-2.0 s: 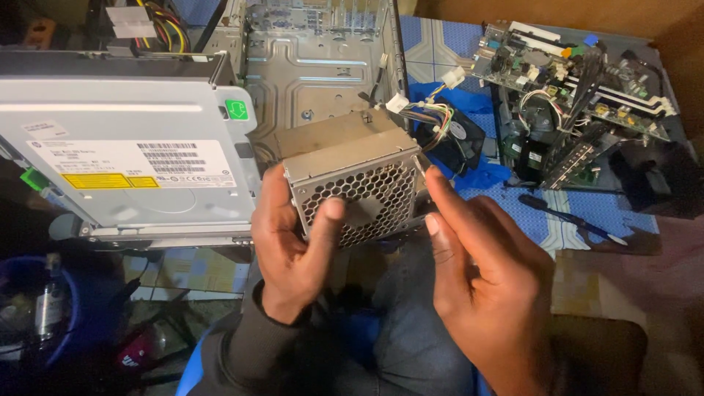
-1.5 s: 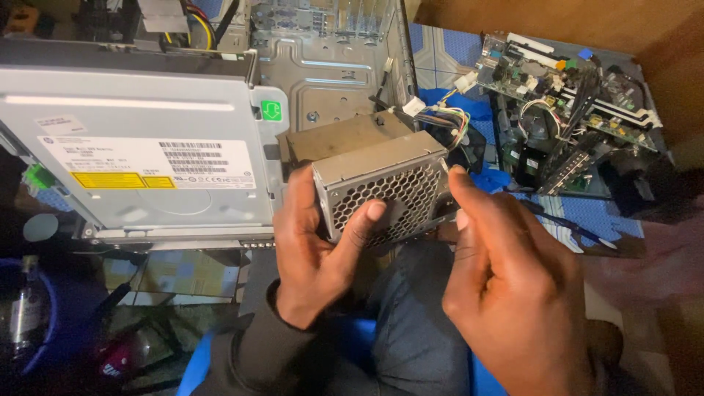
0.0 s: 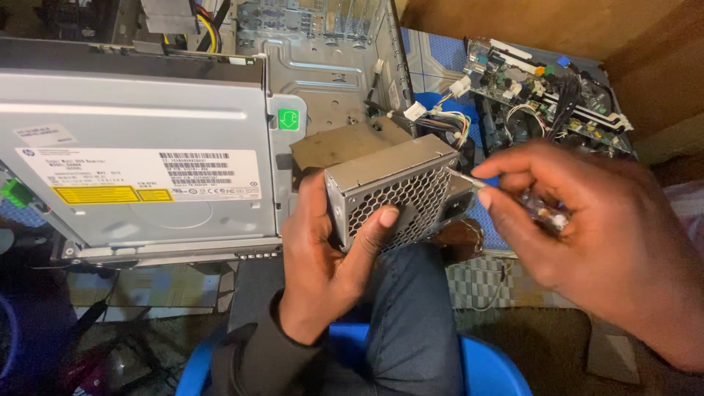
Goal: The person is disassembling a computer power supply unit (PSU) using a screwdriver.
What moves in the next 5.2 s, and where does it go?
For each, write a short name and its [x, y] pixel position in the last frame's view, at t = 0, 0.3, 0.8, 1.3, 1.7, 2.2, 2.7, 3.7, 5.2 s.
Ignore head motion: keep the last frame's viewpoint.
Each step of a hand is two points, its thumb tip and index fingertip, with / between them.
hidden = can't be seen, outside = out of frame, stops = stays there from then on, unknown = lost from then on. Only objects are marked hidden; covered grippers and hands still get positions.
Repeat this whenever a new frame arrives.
grey metal power supply unit: [385, 178] [380, 176] [385, 177] [389, 176] [390, 182] [397, 185] [398, 183] [394, 181] [391, 162]
clear-handled screwdriver with blue cap: [517, 198] [459, 180] [525, 214] [524, 216] [481, 179] [510, 253] [442, 250] [449, 260] [487, 230]
left hand: [390, 210]/[357, 171] [389, 210]/[358, 168] [392, 207]/[360, 165] [394, 210]/[364, 166] [398, 222]/[369, 176] [409, 270]/[389, 214] [408, 267]/[388, 213] [408, 267]/[391, 211] [393, 273]/[390, 216]
right hand: [492, 203]/[488, 178] [477, 208]/[481, 180] [490, 195]/[485, 158] [487, 197]/[488, 163] [480, 211]/[490, 187] [526, 266]/[526, 240] [502, 267]/[456, 238] [473, 302]/[428, 263] [458, 223]/[431, 227]

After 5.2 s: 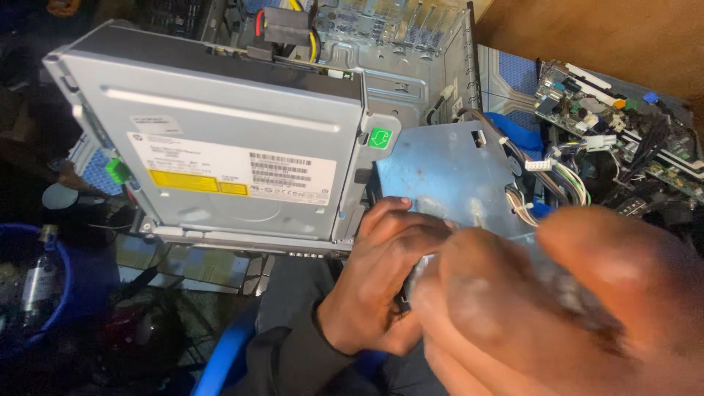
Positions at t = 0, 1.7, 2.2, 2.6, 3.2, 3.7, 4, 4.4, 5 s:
grey metal power supply unit: [453, 189] [461, 214] [491, 237] [497, 228] [496, 224] [497, 231] [496, 230] [495, 231] [490, 221]
clear-handled screwdriver with blue cap: [556, 280] hidden hidden hidden [571, 204] [554, 249] [551, 249] [546, 247] [564, 237]
left hand: [436, 301]/[445, 244] [461, 305]/[454, 245] [491, 315]/[465, 244] [490, 319]/[469, 256] [492, 317]/[472, 255] [489, 325]/[473, 263] [489, 327]/[470, 268] [484, 326]/[470, 268] [478, 313]/[464, 256]
right hand: [521, 265]/[495, 266] [507, 319]/[490, 280] unknown

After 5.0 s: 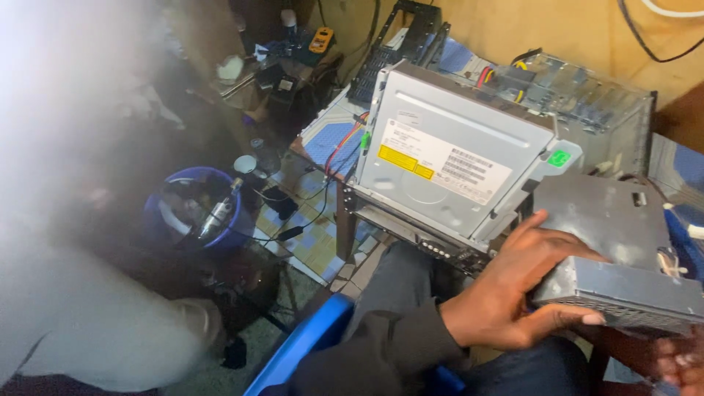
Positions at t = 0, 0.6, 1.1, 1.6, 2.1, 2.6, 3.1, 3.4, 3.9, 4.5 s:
grey metal power supply unit: [612, 251] [592, 253] [605, 251] [616, 256] [610, 253] [616, 258] [605, 252] [605, 253] [604, 258] [614, 267]
clear-handled screwdriver with blue cap: outside outside [682, 357] [671, 341] [674, 332] stops
left hand: [579, 324]/[577, 275] [566, 315]/[572, 265] [576, 304]/[565, 250] [584, 308]/[572, 252] [584, 309]/[575, 254] [584, 318]/[580, 261] [577, 318]/[579, 265] [577, 318]/[579, 264] [578, 319]/[578, 270] [586, 324]/[589, 285]

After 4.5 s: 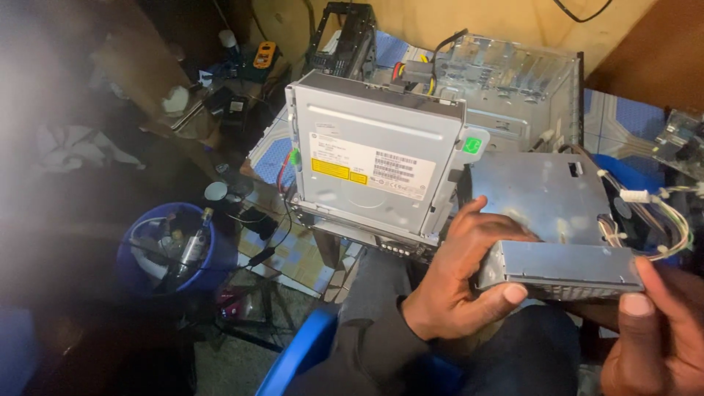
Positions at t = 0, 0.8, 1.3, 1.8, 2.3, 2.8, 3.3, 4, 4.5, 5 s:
grey metal power supply unit: [552, 225] [552, 226] [556, 226] [551, 230] [550, 219] [552, 220] [550, 221] [543, 222] [537, 224] [533, 220]
long metal screwdriver shaft: hidden hidden hidden hidden [646, 273] [643, 287] [642, 267] [638, 316] [611, 323] [612, 317]
left hand: [522, 292]/[525, 250] [521, 294]/[526, 251] [523, 296]/[529, 252] [518, 296]/[523, 253] [516, 279]/[508, 235] [537, 266]/[500, 223] [539, 268]/[497, 220] [515, 274]/[499, 228] [512, 272]/[501, 228] [530, 277]/[506, 229]
right hand: [637, 294]/[634, 273] [617, 296]/[639, 277] [656, 292]/[673, 278] [648, 299]/[646, 297] [652, 299]/[658, 285] [667, 301]/[670, 291] [642, 288]/[647, 273] [644, 356]/[636, 316] [616, 358]/[627, 318] [608, 350]/[625, 306]

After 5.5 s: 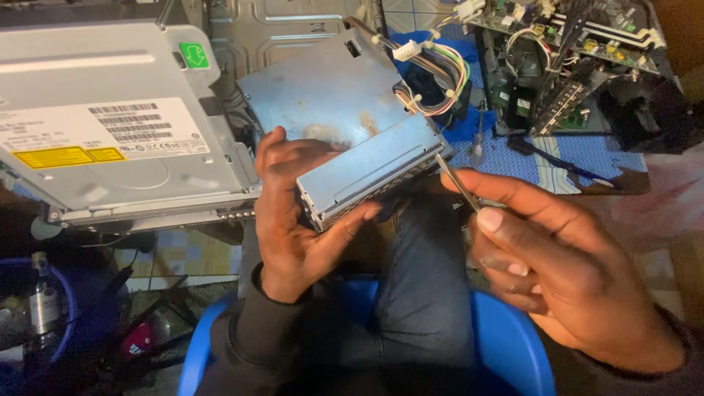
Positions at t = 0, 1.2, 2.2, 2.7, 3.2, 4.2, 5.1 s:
grey metal power supply unit: [343, 130] [333, 122] [327, 123] [337, 124] [347, 131] [364, 136] [359, 134]
long metal screwdriver shaft: [469, 198] [446, 155] [387, 222] [408, 234] [393, 263] [401, 250] [383, 243]
left hand: [379, 208]/[329, 157] [380, 207]/[331, 156] [370, 207]/[333, 149] [366, 224]/[339, 161] [363, 230]/[341, 155] stops
right hand: [496, 222]/[450, 181] [459, 158]/[438, 190] [422, 254]/[405, 216] [414, 271]/[392, 232] [410, 296]/[395, 251] [445, 290]/[421, 262] [461, 327]/[422, 262]

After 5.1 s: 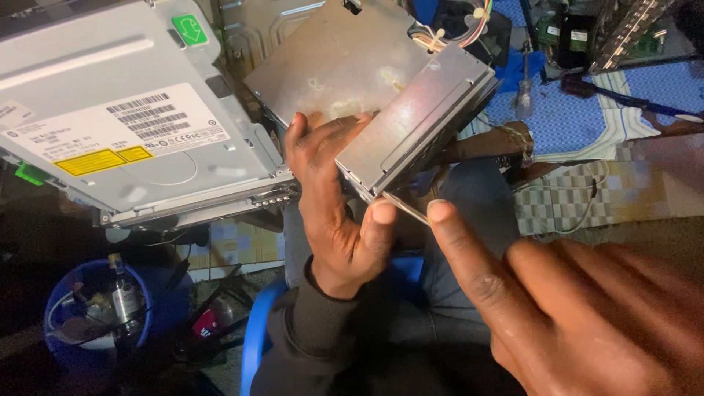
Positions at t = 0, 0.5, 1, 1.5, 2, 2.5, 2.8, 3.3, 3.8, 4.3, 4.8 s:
grey metal power supply unit: [376, 93] [375, 96] [377, 91] [369, 87] [374, 98] [391, 104] [374, 91] [374, 86] [376, 90] stops
long metal screwdriver shaft: [416, 213] [438, 231] [451, 243] [515, 222] [479, 235] [461, 252] [462, 214] [474, 224] [431, 254] [442, 276] [424, 275]
left hand: [390, 203]/[364, 123] [410, 218]/[361, 128] [430, 248]/[386, 168] [402, 190]/[401, 193] [419, 196]/[417, 190] [435, 199]/[430, 184] [425, 197]/[359, 166] [387, 191]/[344, 121] [389, 199]/[326, 129] [443, 276]/[429, 246] [440, 275]/[451, 261]
right hand: [512, 299]/[461, 230] [457, 283]/[466, 247] [476, 303]/[488, 245] [641, 240]/[563, 190] [559, 247]/[476, 284] [524, 259]/[485, 305] [569, 269]/[508, 271] [518, 305]/[485, 260] [482, 314]/[464, 272] [471, 307]/[454, 281] [488, 107]/[476, 81]

